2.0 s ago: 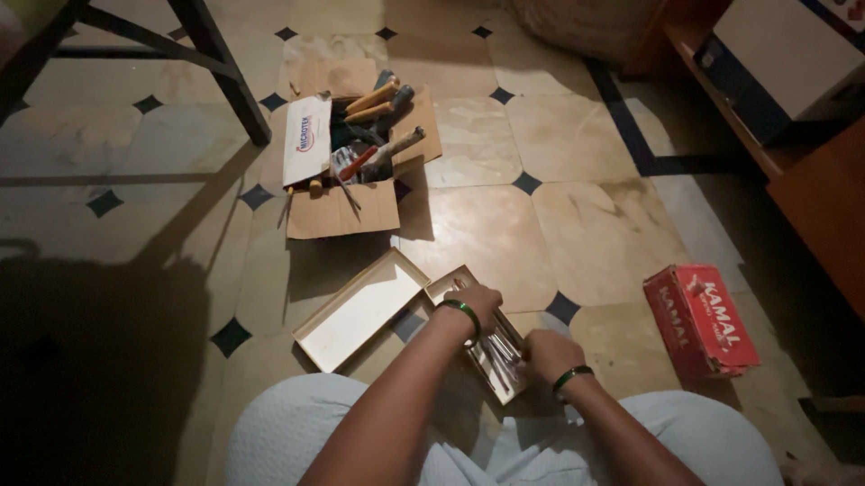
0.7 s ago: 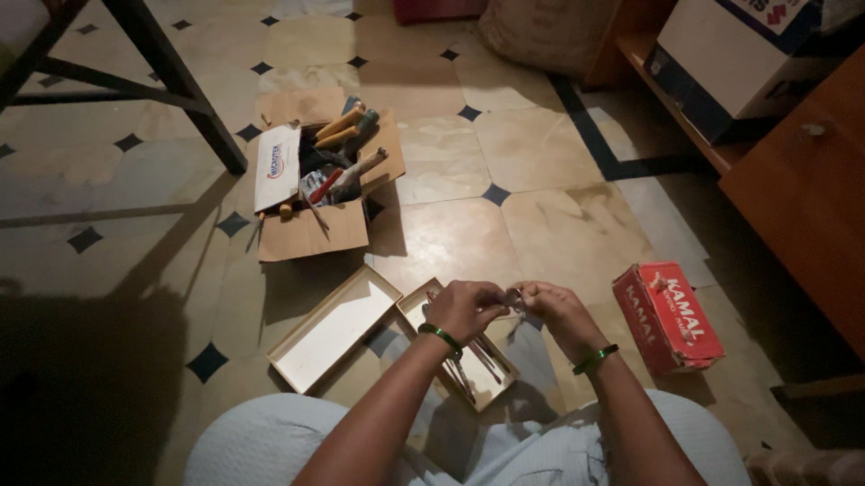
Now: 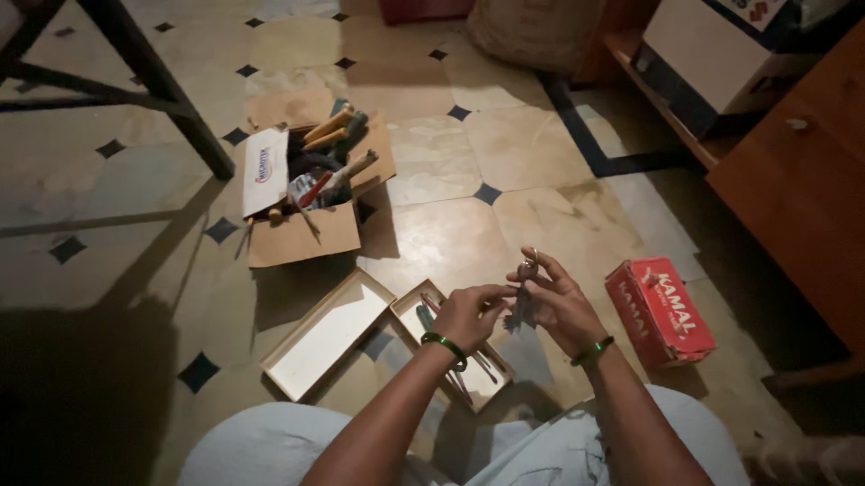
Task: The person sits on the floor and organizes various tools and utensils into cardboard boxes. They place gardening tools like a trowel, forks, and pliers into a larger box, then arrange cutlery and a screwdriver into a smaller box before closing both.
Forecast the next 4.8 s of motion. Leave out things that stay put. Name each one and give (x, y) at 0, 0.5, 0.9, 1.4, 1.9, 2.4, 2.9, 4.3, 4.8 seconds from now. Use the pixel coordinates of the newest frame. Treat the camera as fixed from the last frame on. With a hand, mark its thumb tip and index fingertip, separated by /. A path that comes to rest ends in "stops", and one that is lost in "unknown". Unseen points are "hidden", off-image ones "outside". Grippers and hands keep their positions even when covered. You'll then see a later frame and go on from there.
bunch of small steel spanners: (523, 294) (551, 294) (555, 283) (551, 293) stops
long silver metal file: hidden (441, 361) (441, 361) (441, 361) (441, 361) (440, 344) (445, 337) (466, 316) (466, 316)
long red metal file: (453, 329) (453, 329) (453, 329) (453, 329) (453, 329) (453, 329) (453, 329) (453, 329) (437, 320)
left hand: (503, 303)/(512, 293) (447, 340)/(425, 336) (431, 340)/(422, 331) (430, 342)/(425, 338) (418, 308)/(411, 312) (401, 312)/(397, 311) (414, 317)/(406, 316) stops
right hand: (530, 285)/(525, 252) (542, 292)/(547, 280) (550, 291)/(558, 281) (570, 276)/(573, 271) (479, 341)/(472, 338) (447, 388)/(431, 361) (449, 365)/(453, 356) (465, 351)/(461, 342) (456, 354)/(456, 343)

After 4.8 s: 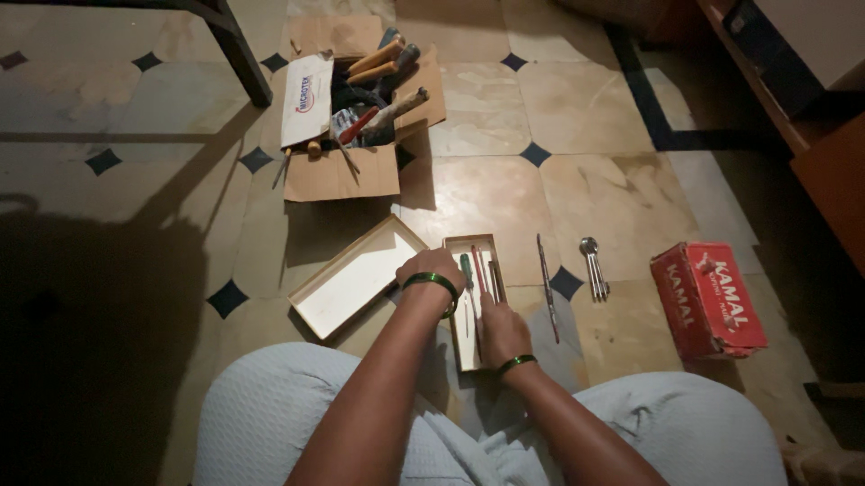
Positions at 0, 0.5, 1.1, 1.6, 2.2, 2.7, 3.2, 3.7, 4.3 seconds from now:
long silver metal file: (547, 288) (547, 288) (547, 288) (547, 288) (547, 288) (541, 263) (546, 285) (549, 301) (549, 301)
long red metal file: (481, 281) (506, 296) (545, 275) (542, 290) (543, 280) (544, 273) (544, 300) stops
small green-handled screwdriver: (468, 278) (463, 295) (464, 296) (465, 300) (512, 204) stops
long dark iron nails: (495, 282) (495, 282) (495, 282) (495, 282) (495, 282) (495, 282) (495, 282) (500, 291) (536, 305)
left hand: (453, 274)/(444, 274) (456, 270)/(445, 271) (451, 268)/(441, 265) (446, 262)/(441, 260) (447, 241)/(440, 250) (453, 240)/(443, 249) (453, 249)/(445, 254) (465, 251)/(453, 252) (539, 290)/(547, 285)
right hand: (486, 318)/(487, 306) (506, 304)/(515, 287) (531, 301)/(537, 295) (470, 313)/(476, 312) (519, 228)/(525, 231) (525, 286)/(558, 282) (511, 273)/(511, 255) (503, 264)/(504, 259) (649, 241)/(660, 232)

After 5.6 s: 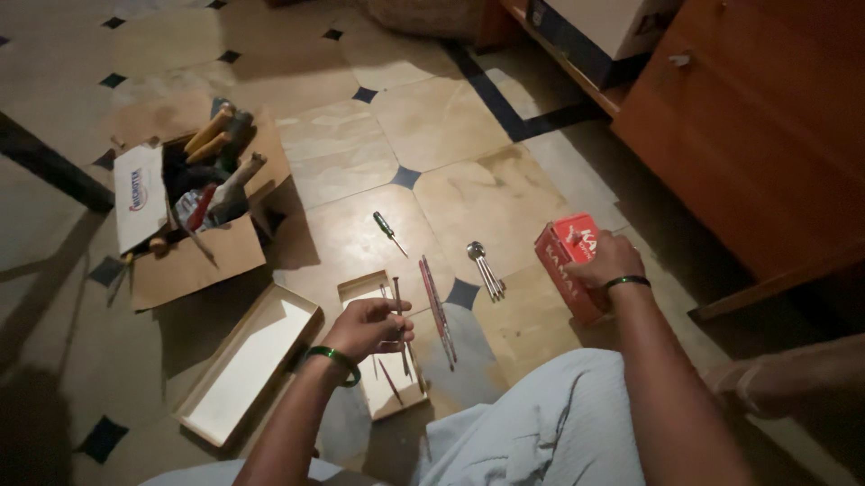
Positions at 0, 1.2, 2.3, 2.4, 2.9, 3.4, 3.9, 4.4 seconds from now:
long dark iron nails: (401, 325) (388, 310) (460, 302) (489, 288) (592, 236) (603, 257) hidden hidden
left hand: (400, 319)/(407, 309) (395, 304)/(400, 292) (412, 298)/(406, 283) (408, 297)/(398, 278) (402, 296)/(396, 279) stops
right hand: (567, 273)/(596, 245) (607, 250)/(629, 240) (450, 304)/(449, 301) (502, 269)/(501, 267) (601, 254)/(601, 250) (614, 253)/(617, 251) (622, 274)/(626, 271) (628, 254)/(632, 252)

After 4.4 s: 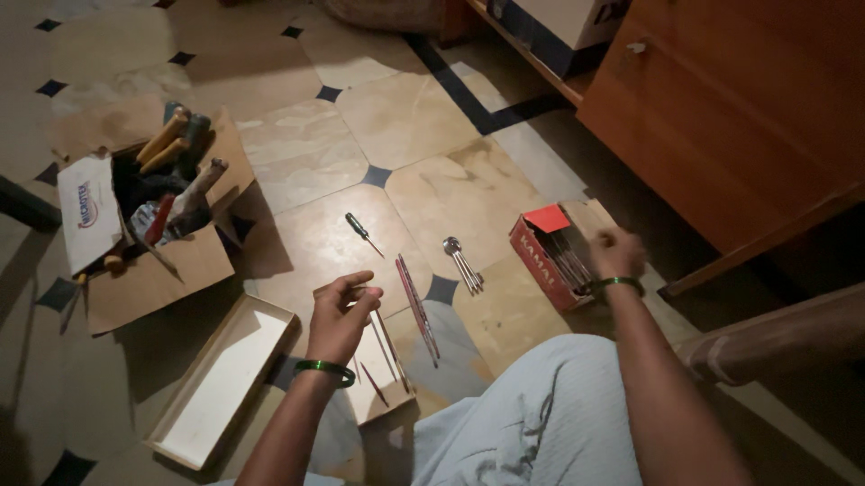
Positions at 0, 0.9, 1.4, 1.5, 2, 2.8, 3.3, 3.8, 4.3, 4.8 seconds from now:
red KAMAL cardboard box: (557, 255) (560, 259) (560, 257) (557, 255) (551, 254) (546, 252) stops
left hand: (378, 292)/(372, 276) (374, 290)/(368, 274) (374, 290)/(369, 275) (373, 288)/(368, 273) (369, 284)/(363, 268) (347, 266)/(343, 250) (347, 266)/(344, 251) (346, 267)/(344, 255) (330, 263)/(335, 253) (290, 248)/(294, 237)
right hand: (598, 240)/(602, 238) (664, 257)/(631, 262) (575, 265)/(588, 247) (566, 274)/(571, 243) (547, 257)/(551, 245) (521, 240)/(533, 234) (527, 223)/(536, 201) (519, 220)/(530, 212) (517, 231)/(523, 203) (509, 256)/(518, 209)

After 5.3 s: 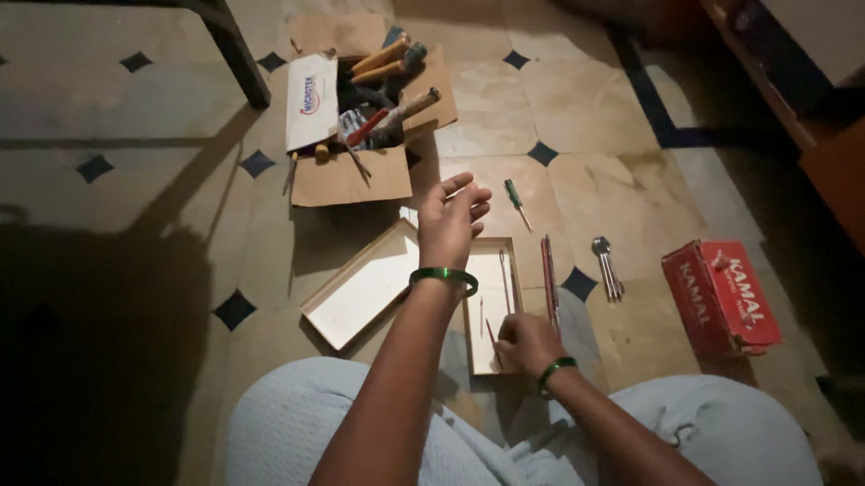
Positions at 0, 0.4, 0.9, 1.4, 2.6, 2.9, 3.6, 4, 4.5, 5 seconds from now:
short reddish needle file: (495, 344) (498, 335) (581, 314) (589, 330) stops
tiny thin metal bit: (481, 317) (481, 317) (481, 317) (481, 317) (485, 323) (480, 322) (626, 338) stops
right hand: (499, 346)/(506, 339) (503, 337)/(509, 319) (581, 315)/(580, 311) (587, 339)/(607, 332) (484, 329)/(494, 319) (482, 334)/(492, 315) (625, 340)/(634, 342) (612, 343)/(625, 340) (490, 351)/(505, 334) (507, 330)/(505, 316)

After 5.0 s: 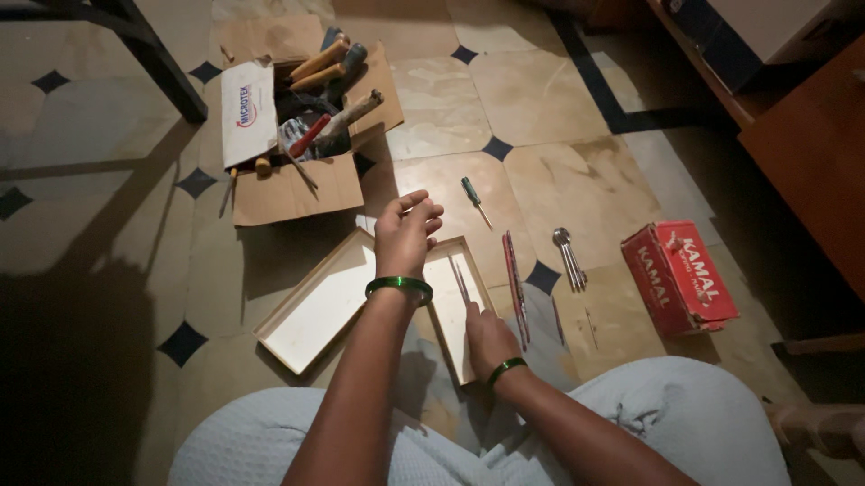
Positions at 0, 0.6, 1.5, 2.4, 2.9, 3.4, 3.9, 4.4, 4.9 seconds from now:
slim grey needle file: (464, 293) (508, 308) (517, 272) stops
long thin metal needle rod: (458, 285) (458, 285) (458, 285) (575, 208) (587, 222) (592, 217) (595, 223) stops
left hand: (427, 201)/(426, 195) (421, 201)/(421, 196) (421, 202)/(423, 197) (421, 209)/(421, 204) (432, 222)/(429, 218) (430, 228)/(434, 218) (500, 265)/(471, 245) (451, 224)/(457, 227) (429, 215)/(436, 214)
right hand: (477, 329)/(475, 315) (516, 303)/(519, 293) (487, 300)/(492, 297) (577, 237)/(580, 226) (587, 246)/(592, 237) (597, 230)/(596, 224) (495, 270)/(475, 252) (472, 299)/(474, 249) (526, 267)/(529, 261)

